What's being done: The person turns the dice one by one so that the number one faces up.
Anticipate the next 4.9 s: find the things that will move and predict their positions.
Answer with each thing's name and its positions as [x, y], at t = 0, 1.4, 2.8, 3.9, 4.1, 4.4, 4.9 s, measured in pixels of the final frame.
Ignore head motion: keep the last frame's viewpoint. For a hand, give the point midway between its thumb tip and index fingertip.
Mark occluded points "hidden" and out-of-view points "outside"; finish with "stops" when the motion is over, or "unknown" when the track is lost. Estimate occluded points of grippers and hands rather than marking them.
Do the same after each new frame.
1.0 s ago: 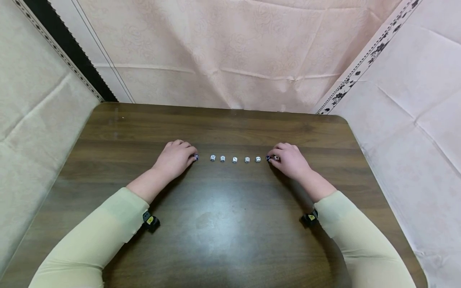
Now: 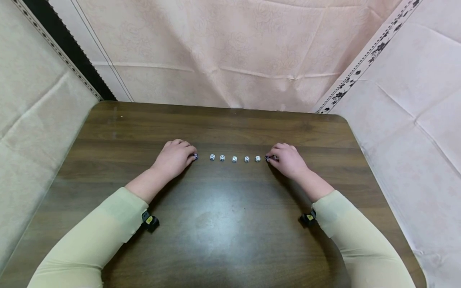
right hand: [266, 158] [266, 155] [266, 157] [260, 158] [258, 158] stops

